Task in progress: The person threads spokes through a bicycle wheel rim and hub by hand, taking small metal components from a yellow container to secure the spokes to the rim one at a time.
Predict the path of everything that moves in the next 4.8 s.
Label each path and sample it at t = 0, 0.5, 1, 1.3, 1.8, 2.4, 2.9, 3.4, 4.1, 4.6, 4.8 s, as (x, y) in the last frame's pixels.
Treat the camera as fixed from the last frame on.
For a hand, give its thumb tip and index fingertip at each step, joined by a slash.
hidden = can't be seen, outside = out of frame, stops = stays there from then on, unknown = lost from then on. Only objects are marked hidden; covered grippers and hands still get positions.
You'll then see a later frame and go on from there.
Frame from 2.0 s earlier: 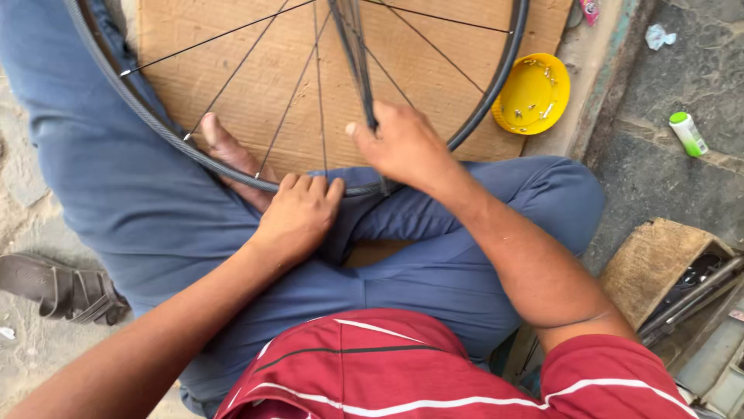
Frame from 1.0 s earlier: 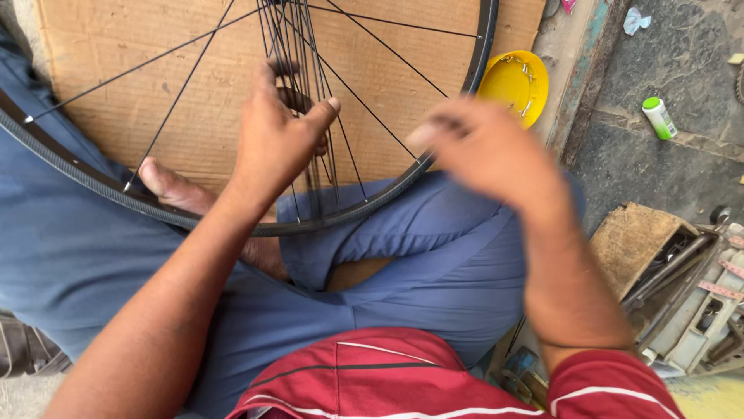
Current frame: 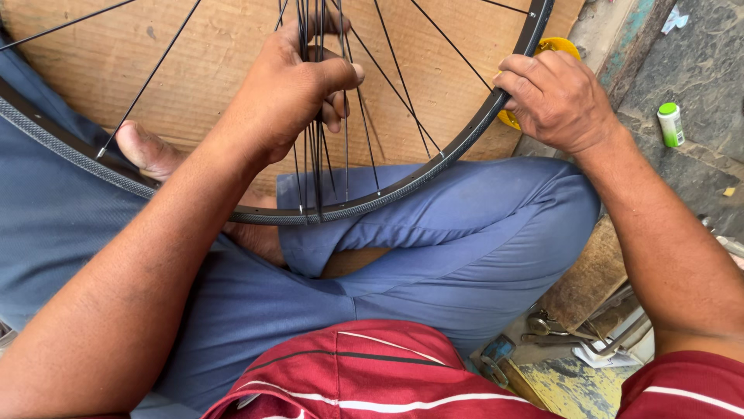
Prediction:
black bicycle wheel: (267, 23) (275, 29) (277, 33) (282, 22) outside outside outside outside outside outside outside
bunch of thin black spokes: (314, 99) (315, 113) (314, 104) (321, 103) (339, 79) (342, 101) (363, 122) (382, 107) (378, 119) (374, 118) (372, 116)
left hand: (356, 71)/(348, 30) (350, 50)/(354, 48) (349, 47)/(351, 44) (354, 45)/(358, 45) (354, 18)/(375, 11) (362, 49)/(376, 32) (386, 70)/(398, 51) (396, 69)/(405, 60) (354, 36)/(358, 58) (345, 25)/(336, 19) (331, 0)/outside
right hand: (506, 101)/(500, 77) (507, 101)/(489, 88) (501, 109)/(487, 94) (438, 94)/(446, 59) (496, 20)/(502, 17) (587, 2)/outside (567, 42)/(581, 10) (528, 14)/outside (503, 14)/(501, 9) (402, 24)/(406, 31) (386, 25)/(392, 32)

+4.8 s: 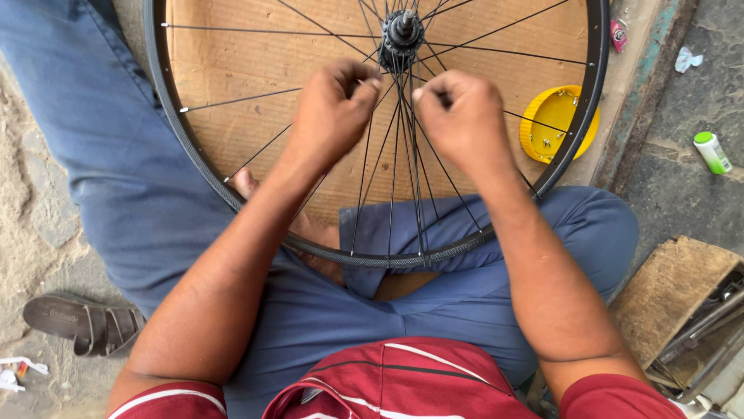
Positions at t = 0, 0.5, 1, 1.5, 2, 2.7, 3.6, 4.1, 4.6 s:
black bicycle wheel: (400, 40) (393, 35) (387, 35) (384, 41) (380, 42) (394, 36) (392, 37) (408, 55) (395, 71)
bunch of thin black spokes: (410, 157) (409, 158) (403, 150) (410, 143) (417, 142) (399, 163) (392, 165) (451, 159) hidden
left hand: (378, 77)/(379, 76) (391, 77)/(391, 92) (367, 74)/(372, 84) (384, 80)/(377, 100) (360, 119)/(357, 106) (412, 123)/(410, 125) (413, 119)/(403, 123) (393, 157)/(396, 148) (397, 147)/(395, 148)
right hand: (419, 90)/(424, 94) (390, 104)/(394, 109) (414, 101)/(416, 107) (396, 129)/(407, 135) (409, 153)/(432, 162) (421, 164)/(418, 185) (426, 120)/(423, 120) (441, 190)/(473, 144) (402, 257)/(387, 256)

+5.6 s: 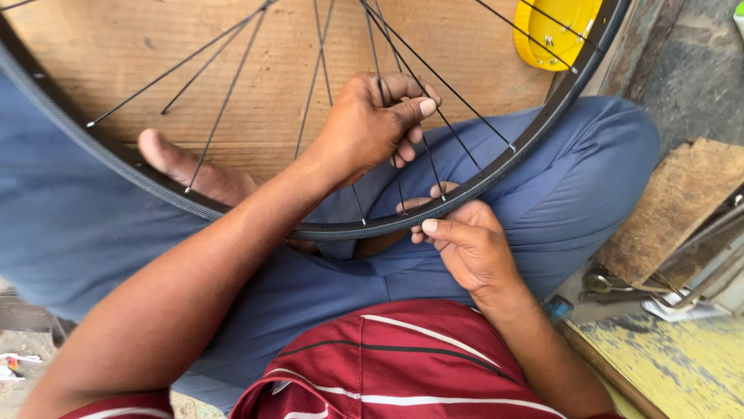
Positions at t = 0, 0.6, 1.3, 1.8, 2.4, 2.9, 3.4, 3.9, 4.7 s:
black bicycle wheel: (325, 35) (324, 56) (343, 24) outside outside outside outside outside outside
left hand: (432, 102)/(434, 108) (427, 102)/(430, 109) (434, 114)/(432, 117) (469, 144)/(470, 148) (469, 148)/(460, 131) stops
right hand: (428, 224)/(430, 193) (443, 214)/(419, 193) (563, 182)/(544, 176) (593, 31)/(605, 10) (496, 182)/(513, 176) (494, 184)/(512, 181) (492, 184)/(508, 181) (492, 180)/(506, 174) (490, 178)/(510, 165)

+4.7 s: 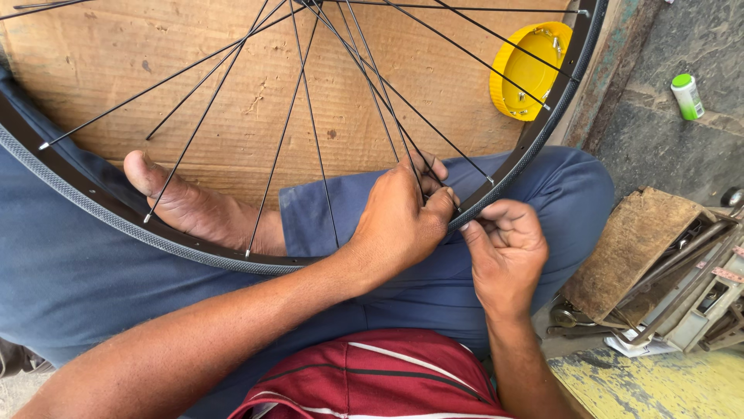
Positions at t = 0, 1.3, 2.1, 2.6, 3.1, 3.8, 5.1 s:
black bicycle wheel: (302, 23) outside outside outside outside outside outside
left hand: (447, 193)/(437, 175) (478, 205)/(461, 166) (469, 195)/(457, 157) (467, 175)/(442, 130) (455, 176)/(434, 140) (453, 179)/(431, 143) (456, 186)/(428, 152)
right hand: (466, 220)/(484, 210) outside outside unknown

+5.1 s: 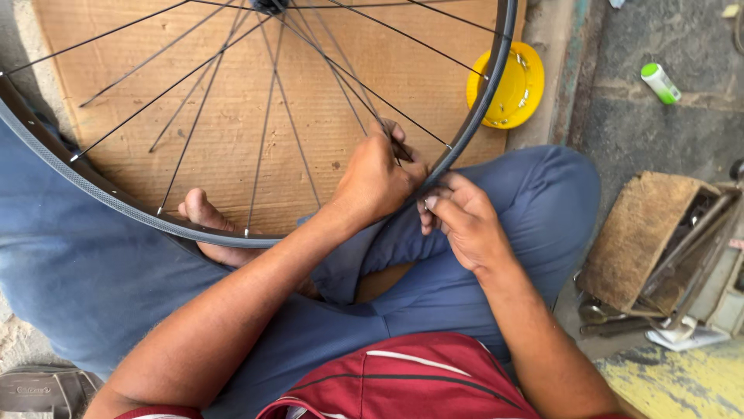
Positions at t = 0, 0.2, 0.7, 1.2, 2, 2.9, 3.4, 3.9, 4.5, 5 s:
black bicycle wheel: (267, 14) (269, 15) (268, 19) (261, 15) outside (271, 20) (274, 24) (294, 37) (298, 31) (301, 20)
small silver spoke nipple: (428, 201) (449, 198) (448, 185) (443, 183) (440, 187) (423, 236) (425, 230) (416, 212) stops
left hand: (425, 160)/(397, 137) (429, 160)/(398, 137) (424, 151)/(403, 131) (426, 160)/(407, 135) (428, 162)/(396, 140) (427, 161)/(397, 137) (373, 183)/(353, 179) (415, 183)/(401, 172) (413, 198)/(403, 179) (417, 206)/(405, 186)
right hand: (432, 198)/(426, 181) (455, 196)/(450, 180) (439, 180)/(440, 177) (433, 180)/(439, 174) (433, 189)/(444, 171) (427, 237)/(416, 230) (430, 233)/(420, 223) (418, 217)/(424, 211) (417, 211)/(421, 201) (418, 207)/(417, 200)

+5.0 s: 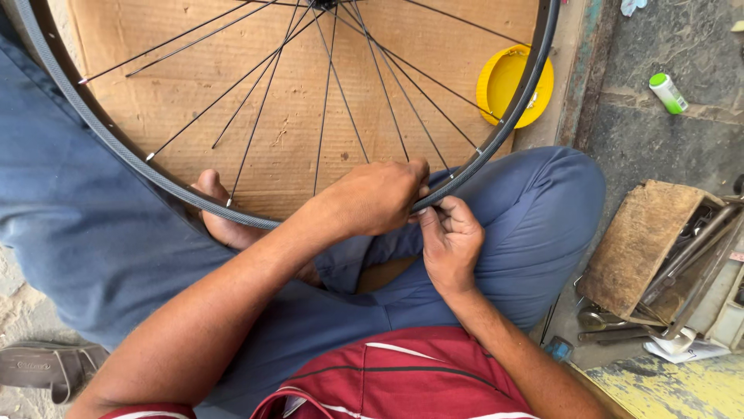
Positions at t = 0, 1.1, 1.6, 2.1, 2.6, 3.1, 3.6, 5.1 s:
black bicycle wheel: (321, 12) outside outside outside (269, 15) outside outside outside
left hand: (422, 203)/(411, 183) (425, 193)/(405, 187) (409, 204)/(382, 208) (287, 145)/(278, 151) (408, 196)/(408, 182) (398, 203)/(394, 190) (390, 194)/(390, 167) (324, 46)/(331, 34)
right hand: (422, 205)/(422, 198) (444, 219)/(445, 212) (523, 97)/(509, 53) (448, 179)/(442, 154) (454, 171)/(445, 145) (475, 148)/(465, 123) (452, 134)/(451, 101) outside/(483, 5)

